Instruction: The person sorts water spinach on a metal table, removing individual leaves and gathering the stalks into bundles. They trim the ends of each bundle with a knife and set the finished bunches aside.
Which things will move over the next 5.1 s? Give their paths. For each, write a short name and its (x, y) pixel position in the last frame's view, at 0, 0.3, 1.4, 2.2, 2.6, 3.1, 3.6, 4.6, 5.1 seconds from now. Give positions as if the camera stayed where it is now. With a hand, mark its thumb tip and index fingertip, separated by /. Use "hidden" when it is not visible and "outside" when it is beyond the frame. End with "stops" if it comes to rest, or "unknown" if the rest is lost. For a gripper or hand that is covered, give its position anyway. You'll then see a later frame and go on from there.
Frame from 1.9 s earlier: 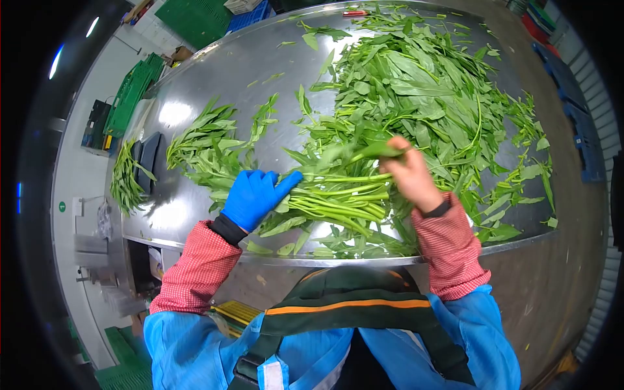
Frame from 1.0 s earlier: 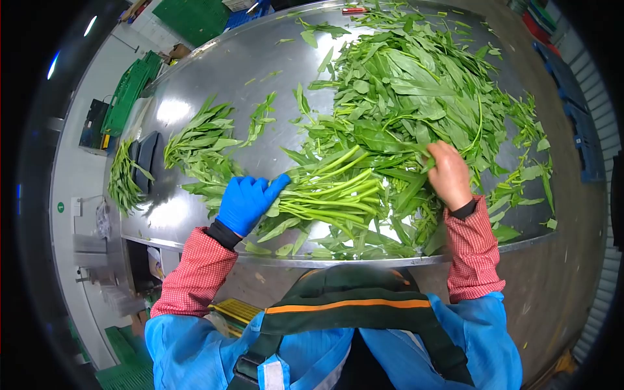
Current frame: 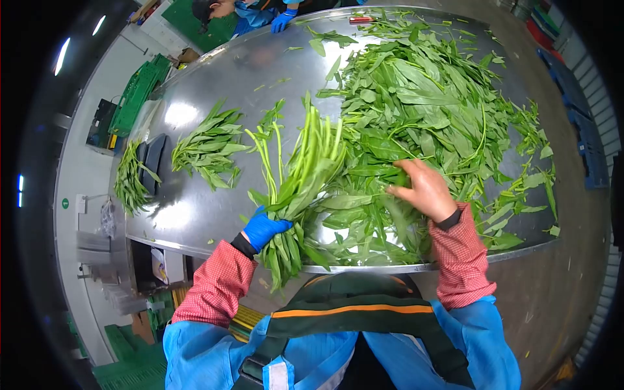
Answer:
bunch of water spinach: (293, 195) (302, 197) (301, 203) (298, 201) (282, 212) (330, 209) (334, 157) (304, 178) (308, 182)
left hand: (289, 226)/(292, 207) (292, 223)/(290, 200) (286, 222)/(283, 196) (296, 234)/(299, 209) (280, 240)/(285, 221) (324, 248)/(326, 206) (295, 236)/(283, 199) (305, 244)/(313, 225) (313, 243)/(318, 239)
right hand: (392, 185)/(402, 161) (358, 171)/(359, 169) (378, 193)/(379, 195) (343, 172)/(356, 156) (418, 159)/(403, 151) (371, 157)/(336, 151) (357, 89)/(353, 65) (335, 224)/(330, 224) (327, 236)/(329, 232)

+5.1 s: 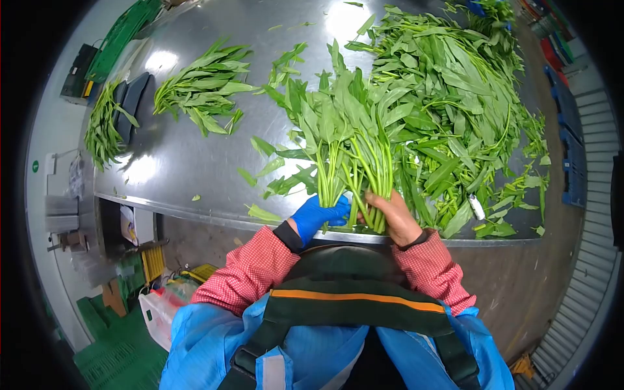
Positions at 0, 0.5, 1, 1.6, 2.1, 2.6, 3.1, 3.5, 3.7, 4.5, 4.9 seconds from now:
bunch of water spinach: (346, 136) (405, 93) (334, 145) (329, 146) (336, 143) (343, 146) (342, 145) (340, 143) (339, 144) (336, 144) (326, 138)
single water spinach stalk: hidden hidden hidden hidden (384, 169) (384, 169) (384, 169) (384, 169) (384, 169) (384, 169) (407, 140)
left hand: (344, 207)/(347, 203) (312, 181)/(316, 180) (329, 216)/(346, 205) (330, 204)/(351, 197) (345, 204)/(352, 196) (356, 214)/(359, 198) (355, 212)/(361, 197) (350, 208)/(355, 203) (346, 208)/(352, 197) (351, 206)/(356, 193) (352, 204)/(353, 189)
right hand: (364, 200)/(362, 196) (439, 157)/(426, 154) (353, 220)/(374, 222) (351, 195)/(354, 191) (440, 183)/(430, 175) (368, 204)/(374, 206) (399, 181)/(400, 183) (366, 194)/(367, 199) (357, 202)/(356, 206) (388, 185)/(392, 186) (384, 187)/(384, 183)

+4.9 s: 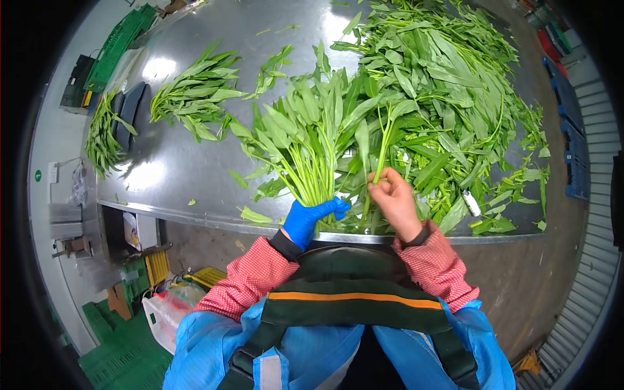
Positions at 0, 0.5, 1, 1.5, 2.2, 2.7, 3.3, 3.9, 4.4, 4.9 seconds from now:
bunch of water spinach: (307, 139) (311, 147) (320, 146) (323, 141) (302, 166) (218, 99) (211, 156) (181, 113) (192, 122) (192, 122)
bunch of water spinach: hidden hidden hidden hidden hidden hidden hidden hidden (429, 52) (468, 61)
single water spinach stalk: (386, 136) (351, 148) (353, 160) (360, 159) hidden hidden hidden hidden hidden hidden
left hand: (335, 204)/(337, 189) (336, 211)/(337, 194) (338, 210)/(339, 199) (340, 208)/(345, 203) (238, 200)/(236, 185) (237, 178)/(239, 167) (155, 195)/(155, 179) (174, 196)/(172, 187) (240, 167)/(242, 157) (370, 176)/(373, 162)
right hand: (368, 186)/(367, 181) (350, 196)/(350, 189) (346, 214)/(357, 215) (381, 200)/(388, 193) (341, 163)/(327, 155) (265, 236)/(247, 206) (176, 170)/(154, 163) (159, 154)/(152, 134) (318, 109)/(326, 96) (405, 43)/(422, 21)

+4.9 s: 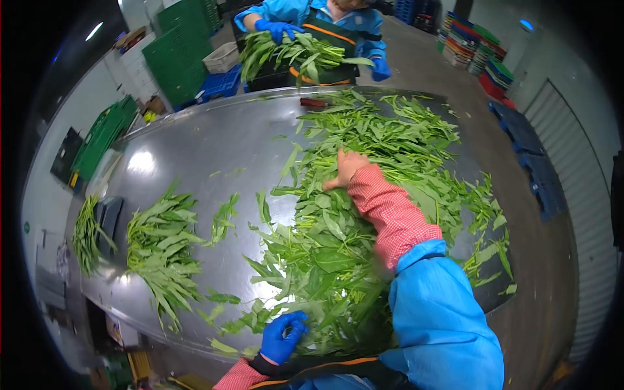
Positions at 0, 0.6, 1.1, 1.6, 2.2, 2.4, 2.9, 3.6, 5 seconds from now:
bunch of water spinach: (390, 190) (398, 165) (355, 184) (354, 176) (427, 183) (432, 196) (399, 284) (303, 288) (295, 293)
white-handled knife: (416, 314) (416, 314) (416, 314) (416, 314) (416, 314) (416, 314) (414, 310) (410, 304) (374, 327)
left hand: (300, 327)/(302, 316) (333, 279)/(333, 266) (376, 262)/(380, 251) (345, 259)/(348, 249) (419, 196)/(408, 173) (454, 233)/(454, 196) (426, 300)/(430, 270) (333, 293)/(331, 279) (336, 296)/(330, 278)
right hand: (329, 188)/(346, 154) (397, 140)/(401, 115) (345, 161)/(357, 139) (356, 156)/(358, 128) (437, 170)/(438, 143) (446, 202)/(454, 170) (410, 301)/(429, 258) (412, 314)/(418, 310) (378, 335)/(382, 332)

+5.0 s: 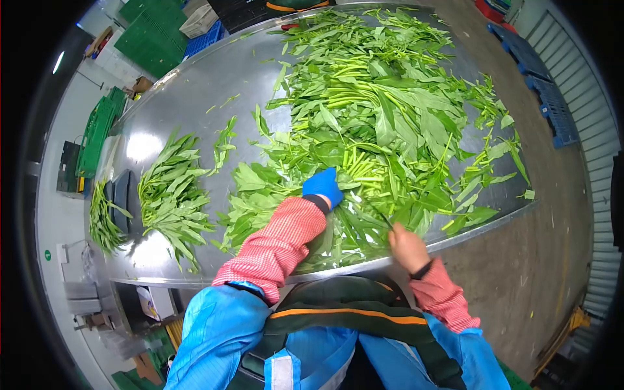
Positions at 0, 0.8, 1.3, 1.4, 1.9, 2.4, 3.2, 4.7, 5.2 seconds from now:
bunch of water spinach: (297, 190) (269, 175) (274, 172) (274, 174) (261, 191) (266, 203) (263, 209) (280, 217) (271, 231)
white-handled knife: (387, 222) (425, 214) stops
left hand: (341, 190)/(333, 173) (254, 128)/(266, 131) (302, 224)/(285, 192) (294, 220)/(274, 188) (242, 215)/(230, 183) (224, 218)/(225, 195) (219, 221)/(222, 205) (242, 231)/(243, 209) (235, 231)/(250, 213)
right hand: (392, 229)/(397, 227) (272, 201)/(266, 177) (283, 194)/(272, 183) (281, 197)/(273, 187) (334, 175)/(330, 164) (308, 178)/(310, 168) (323, 171)/(319, 167) (320, 193)/(306, 168) (316, 174)/(311, 153)

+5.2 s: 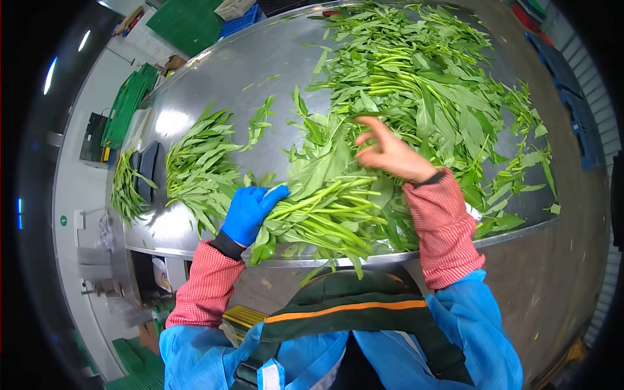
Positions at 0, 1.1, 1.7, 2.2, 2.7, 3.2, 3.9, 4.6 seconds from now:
bunch of water spinach: (304, 210) (301, 206) (303, 202) (301, 198) (300, 194) (305, 195) (305, 186) (311, 185)
left hand: (266, 206)/(285, 189) (267, 206)/(276, 186) (265, 203)/(276, 185) (268, 195)/(273, 177) (266, 191)/(281, 184) (273, 193)/(279, 179) (267, 190)/(268, 173) (279, 194)/(285, 174)
right hand: (358, 156)/(353, 135) (372, 162)/(364, 143) (384, 152)/(387, 137) (390, 145)/(386, 132) (397, 130)/(394, 131) (346, 169)/(341, 158) (349, 173)/(349, 170) (341, 175)/(340, 173)

